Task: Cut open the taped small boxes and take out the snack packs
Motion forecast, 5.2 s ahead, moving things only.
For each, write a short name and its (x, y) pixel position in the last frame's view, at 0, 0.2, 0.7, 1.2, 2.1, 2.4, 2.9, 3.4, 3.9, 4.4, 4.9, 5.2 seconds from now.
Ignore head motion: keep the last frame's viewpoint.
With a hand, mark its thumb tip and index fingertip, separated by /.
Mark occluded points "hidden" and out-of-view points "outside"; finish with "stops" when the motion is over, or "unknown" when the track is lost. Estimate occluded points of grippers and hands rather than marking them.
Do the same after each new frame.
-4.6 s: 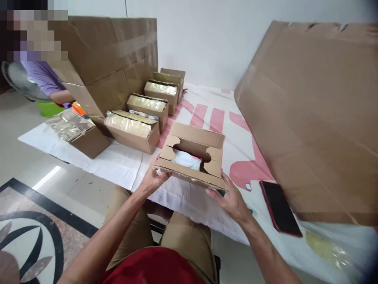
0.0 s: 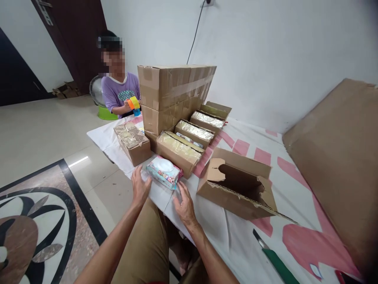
small cardboard box with gold tape: (237, 187) (237, 187) (237, 187) (237, 187) (237, 187) (240, 187) (184, 158) (177, 157) (179, 154) stops
teal wet wipes pack: (164, 172) (165, 173) (173, 169) (185, 156) (189, 155) (189, 155) hidden hidden hidden hidden hidden hidden
small box with torn corrugated top: (132, 143) (132, 143) (132, 143) (132, 143) (132, 143) (132, 143) (132, 143) (132, 143) (132, 143) (132, 143) (130, 153) (140, 180)
left hand: (150, 177)/(145, 166) (160, 185)/(153, 170) (171, 178)/(161, 163) (186, 164)/(177, 150) (211, 193)/(203, 170) (219, 183)/(216, 178) (162, 155)/(156, 147) (173, 172)/(161, 162) (159, 169)/(157, 161) (117, 125)/(109, 123) (109, 143)/(105, 141) (113, 173)/(114, 167)
right hand: (175, 195)/(175, 181) (178, 196)/(177, 184) (181, 196)/(180, 185) (184, 196)/(183, 186) (295, 246)/(290, 233) (269, 209)/(268, 201) (199, 178)/(206, 167) (187, 188)/(188, 177) (194, 190)/(191, 189) (143, 171)/(145, 158) (140, 175)/(143, 163) (158, 209)/(159, 190)

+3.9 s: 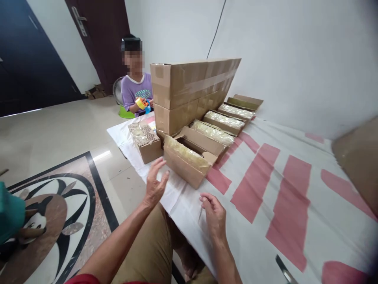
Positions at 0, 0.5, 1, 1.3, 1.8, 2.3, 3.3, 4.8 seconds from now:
small box with torn corrugated top: (145, 141) (145, 141) (141, 151) (146, 178) (224, 230) (243, 234) (244, 232) (238, 231)
green utility knife: (286, 271) (286, 271) (286, 271) (286, 271) (286, 271) (286, 271) outside (244, 215)
left hand: (166, 170)/(165, 162) (131, 124)/(125, 122) (122, 141)/(119, 138) (122, 170)/(125, 163) (188, 220)/(186, 200) (206, 211)/(204, 196) (204, 203)/(200, 186) (208, 197)/(219, 188)
right hand: (203, 197)/(200, 195) (151, 171)/(155, 158) (148, 174)/(152, 162) (161, 210)/(165, 191) (249, 280)/(248, 265) outside/(265, 275) outside (250, 219)/(246, 216)

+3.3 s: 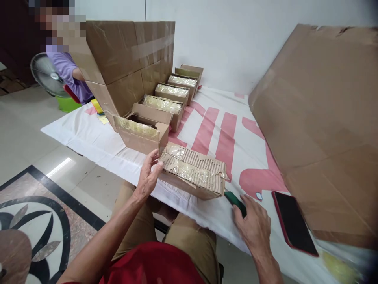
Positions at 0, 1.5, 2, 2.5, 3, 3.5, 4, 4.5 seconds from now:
green utility knife: (236, 203) (173, 157) (171, 157) (176, 159) (185, 161) (190, 163) (215, 164) (227, 166)
left hand: (161, 162)/(158, 152) (167, 159)/(175, 148) (167, 158)/(174, 149) (167, 159)/(174, 149) (166, 159)/(174, 149) (166, 159)/(174, 149) (168, 158)/(174, 150) (183, 158)/(187, 160)
right hand: (237, 204)/(238, 196) (194, 160)/(194, 160) (191, 163)/(194, 162) (192, 163)/(196, 163) (199, 164)/(201, 164) (204, 166)/(205, 167) (223, 165)/(225, 171) (229, 169)/(223, 173)

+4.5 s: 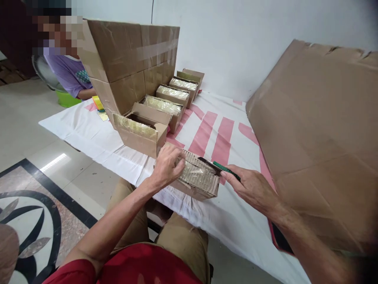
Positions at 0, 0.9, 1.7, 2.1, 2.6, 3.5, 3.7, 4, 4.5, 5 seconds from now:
small box with torn corrugated top: (194, 174) (192, 171) (180, 169) (173, 170) (178, 176) (183, 178) stops
green utility knife: (222, 167) (239, 214) hidden hidden (218, 223) stops
left hand: (181, 158)/(184, 160) (167, 158)/(172, 152) (165, 161)/(169, 149) (157, 170)/(158, 148) (168, 168)/(172, 154) (169, 162)/(169, 151) (162, 167)/(166, 150) (161, 170)/(174, 158) (165, 168)/(173, 162) (168, 171)/(175, 163)
right hand: (223, 171)/(218, 174) (241, 210)/(238, 217) (177, 170)/(181, 157) (177, 162)/(175, 170) (180, 164)/(178, 171) (172, 173)/(170, 166) (173, 172)/(170, 169) (175, 170)/(173, 174) (187, 163)/(181, 158) (188, 176)/(182, 172)

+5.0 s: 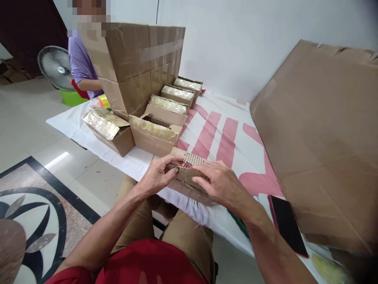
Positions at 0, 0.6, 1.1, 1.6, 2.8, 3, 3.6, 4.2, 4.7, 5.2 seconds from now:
small box with torn corrugated top: (193, 175) (198, 177) (198, 176) (199, 178) (196, 173) (198, 170) (204, 160) (211, 150) stops
yellow snack box: (187, 166) (187, 166) (187, 166) (187, 166) (195, 168) (201, 165) (252, 181) (197, 191) (210, 98) (200, 33)
left hand: (176, 169)/(184, 162) (171, 176)/(178, 174) (170, 167)/(168, 154) (170, 174)/(170, 173) (178, 185)/(170, 164) (181, 177)/(177, 167) unknown
right hand: (197, 174)/(189, 171) (217, 190)/(211, 182) (231, 192)/(236, 177) (239, 209)/(231, 199) (204, 178)/(203, 172) (212, 173)/(210, 164) (280, 204)/(283, 182) (238, 206)/(241, 182) (230, 136)/(250, 104) (227, 105)/(253, 38)

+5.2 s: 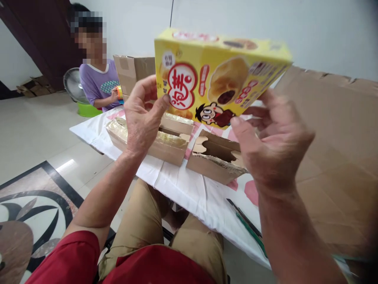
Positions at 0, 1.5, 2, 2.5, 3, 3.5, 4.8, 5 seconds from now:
small box with torn corrugated top: (217, 159) (217, 159) (217, 159) (217, 159) (217, 159) (217, 159) (223, 176) (218, 172)
yellow snack box: (216, 79) (161, 157) (161, 157) (159, 153) (159, 150) (166, 141) (173, 134) (173, 134)
left hand: (178, 93)/(166, 80) (150, 167)/(147, 157) (145, 159)/(142, 147) (161, 165)/(151, 154) (162, 161)/(152, 150) (167, 151)/(159, 140) (197, 174)/(189, 156) (190, 172)/(182, 156)
right hand: (233, 119)/(247, 83) (174, 169)/(184, 159) unknown

